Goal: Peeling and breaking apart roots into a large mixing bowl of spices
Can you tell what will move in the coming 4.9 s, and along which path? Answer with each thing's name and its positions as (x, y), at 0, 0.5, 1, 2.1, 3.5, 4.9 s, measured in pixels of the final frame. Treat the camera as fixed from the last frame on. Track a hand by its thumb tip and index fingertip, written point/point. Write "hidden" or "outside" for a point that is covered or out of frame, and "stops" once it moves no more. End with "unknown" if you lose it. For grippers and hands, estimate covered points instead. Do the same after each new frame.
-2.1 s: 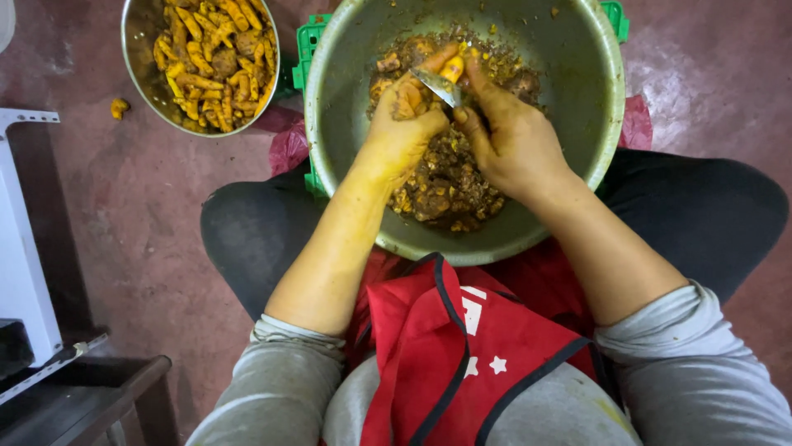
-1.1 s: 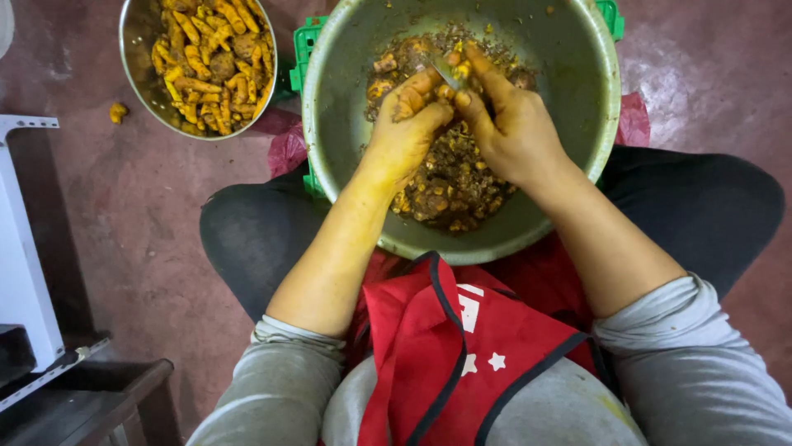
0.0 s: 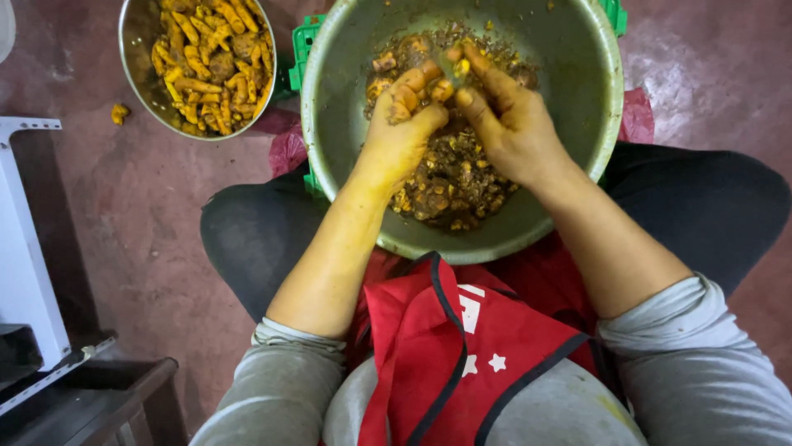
small paring knife: (449, 71) (438, 89) (455, 73) (449, 85) (449, 82) (472, 58)
turmeric root: (447, 84) (451, 79) (443, 89) (459, 72) (460, 69) (460, 78)
left hand: (452, 111)/(457, 60) (442, 120)/(423, 33) (438, 120)/(397, 30) (455, 101)/(452, 67) (444, 106)/(437, 76) (454, 107)/(443, 86)
right hand: (460, 97)/(467, 46) (453, 113)/(467, 49) (460, 92)/(463, 51) (458, 103)/(480, 35) (457, 101)/(460, 53) (483, 80)/(463, 65)

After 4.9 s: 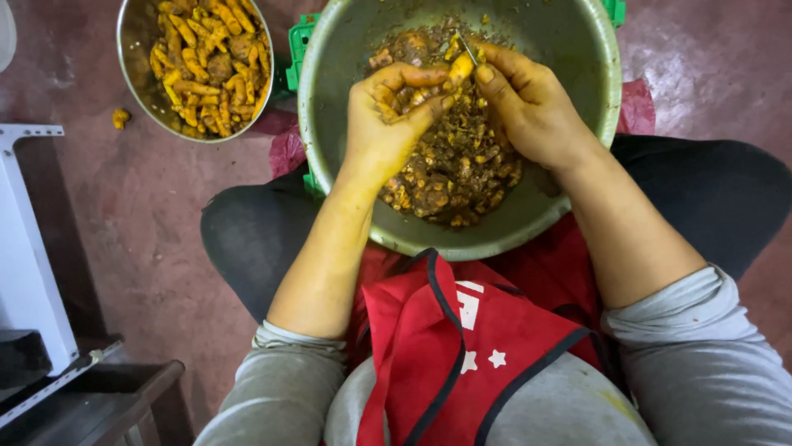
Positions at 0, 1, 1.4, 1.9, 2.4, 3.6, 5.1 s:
small paring knife: (469, 51) (450, 76) (455, 68) (462, 66) (477, 51) (473, 54) (467, 70)
turmeric root: (458, 72) (461, 60) (455, 58) (456, 68) (456, 73) (454, 76) (449, 85)
left hand: (452, 101)/(440, 80) (444, 92)/(435, 72) (442, 92)/(430, 78) (446, 94)/(414, 68) (447, 95)/(417, 75) (444, 104)/(433, 95) (446, 112)/(445, 95)
right hand: (480, 73)/(460, 59) (457, 98)/(483, 15) (464, 87)/(477, 24) (469, 85)/(476, 23) (479, 71)/(472, 35) (476, 73)/(471, 39) (468, 87)/(463, 56)

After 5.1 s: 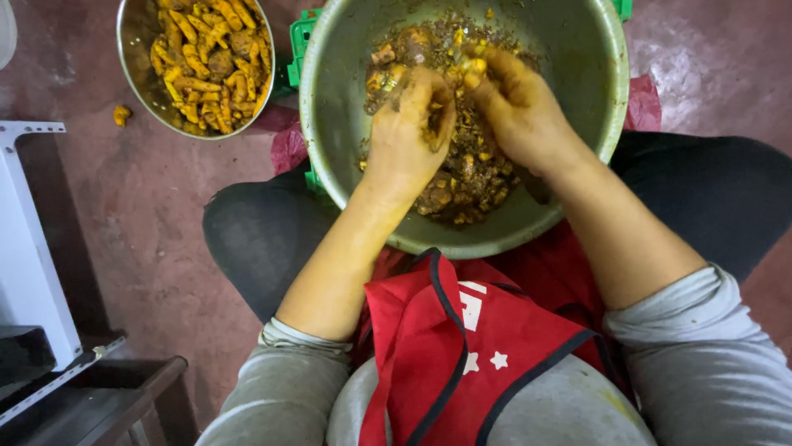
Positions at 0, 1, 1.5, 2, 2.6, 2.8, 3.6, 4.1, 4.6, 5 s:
small paring knife: (468, 64) (443, 85) (443, 78) (448, 83) (437, 94) (444, 83) (455, 76) (451, 96) stops
turmeric root: (449, 79) (414, 84) (423, 90) (424, 90) (429, 101) (429, 99) stops
left hand: (446, 107)/(445, 90) (414, 57)/(433, 41) (423, 64)/(435, 60) (410, 51)/(440, 59) (403, 52)/(449, 66) (403, 50)/(450, 61) (429, 63)/(438, 62) (436, 69)/(445, 65) (433, 67)/(440, 63) (437, 68)/(443, 57)
right hand: (469, 81)/(464, 50) (453, 106)/(461, 114) (457, 102)/(467, 94) (444, 119)/(454, 111) (446, 134)/(462, 113) (453, 131)/(466, 100) (431, 124)/(473, 92) (434, 120)/(451, 101) (425, 128)/(457, 109) (426, 130)/(455, 106)

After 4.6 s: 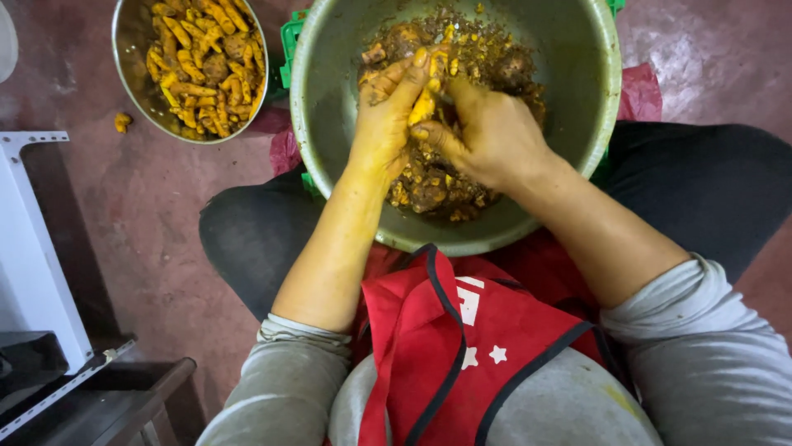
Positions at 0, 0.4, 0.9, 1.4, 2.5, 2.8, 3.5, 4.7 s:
small paring knife: (443, 98) (442, 94) (441, 86) (439, 77) (440, 80) (441, 75) (452, 56) (437, 78)
turmeric root: (427, 97) (429, 97) (426, 80) (430, 61) (442, 69) (440, 73) (439, 79) (443, 64)
left hand: (426, 66)/(433, 61) (430, 66)/(436, 55) (419, 63)/(425, 62) (429, 88)/(434, 42) (432, 104)/(444, 44) (435, 105)/(447, 50) (433, 108)/(445, 59) (434, 91)/(442, 41)
right hand: (419, 127)/(451, 107) (420, 129)/(450, 104) (437, 120)/(445, 120) (449, 93)/(462, 19) (448, 96)/(457, 26) (446, 92)/(453, 30) (455, 73)/(448, 35) (448, 92)/(457, 24)

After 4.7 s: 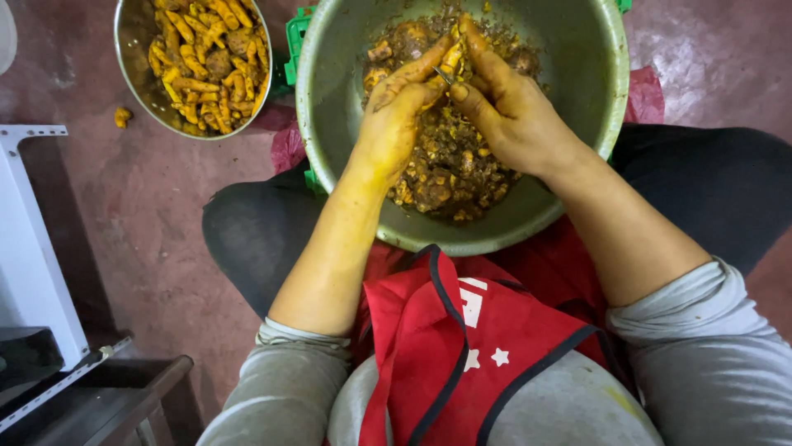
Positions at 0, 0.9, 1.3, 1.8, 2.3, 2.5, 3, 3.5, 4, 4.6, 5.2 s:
small paring knife: (444, 77) (448, 81) (452, 70) (466, 51) (469, 44) (468, 53) (475, 45) (469, 49) (480, 41) (456, 68) (476, 44)
turmeric root: (449, 63) (455, 68) (447, 81) (449, 81) (448, 77) (448, 77) (447, 73) (439, 85) (445, 85) (453, 62) (455, 65)
left hand: (440, 91)/(449, 40) (442, 107)/(455, 45) (443, 107)/(454, 50) (445, 106)/(454, 47) (442, 116)/(455, 47) (439, 104)/(454, 49) (442, 93)/(455, 54) (423, 88)/(453, 63) (439, 77)/(457, 54) (446, 82)/(451, 46) (449, 83)/(454, 45)
right hand: (455, 91)/(465, 23) (454, 95)/(467, 18) (456, 87)/(464, 26) (469, 74)/(470, 22) (473, 62)/(465, 29) (467, 73)/(465, 24) (475, 64)/(466, 21) (472, 67)/(458, 39) (487, 59)/(471, 22) (461, 82)/(468, 26) (475, 62)/(465, 42)

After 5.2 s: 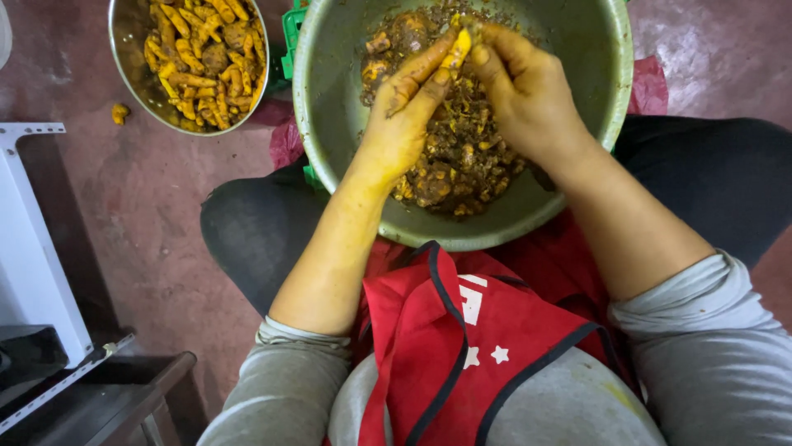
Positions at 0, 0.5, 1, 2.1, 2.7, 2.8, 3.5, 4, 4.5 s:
small paring knife: (475, 35) (479, 36) (459, 56) (483, 31) (482, 31) (459, 60) (456, 65) (483, 30) (490, 51)
turmeric root: (454, 57) (453, 74) (453, 69) (456, 71) (455, 70) (456, 66) (458, 73) (440, 55) (420, 62)
left hand: (448, 75)/(452, 36) (445, 70)/(459, 39) (439, 68)/(453, 43) (446, 70)/(460, 39) (442, 66)/(461, 43) (439, 64)/(453, 45) (444, 70)/(462, 57) (422, 66)/(433, 45) (405, 49)/(419, 52)
right hand: (474, 53)/(463, 33) (477, 50)/(473, 4) (459, 67)/(455, 43) (479, 47)/(462, 32) (483, 45)/(462, 41) (460, 72)/(467, 10) (479, 67)/(476, 11) (487, 51)/(476, 31) (476, 84)/(487, 60)

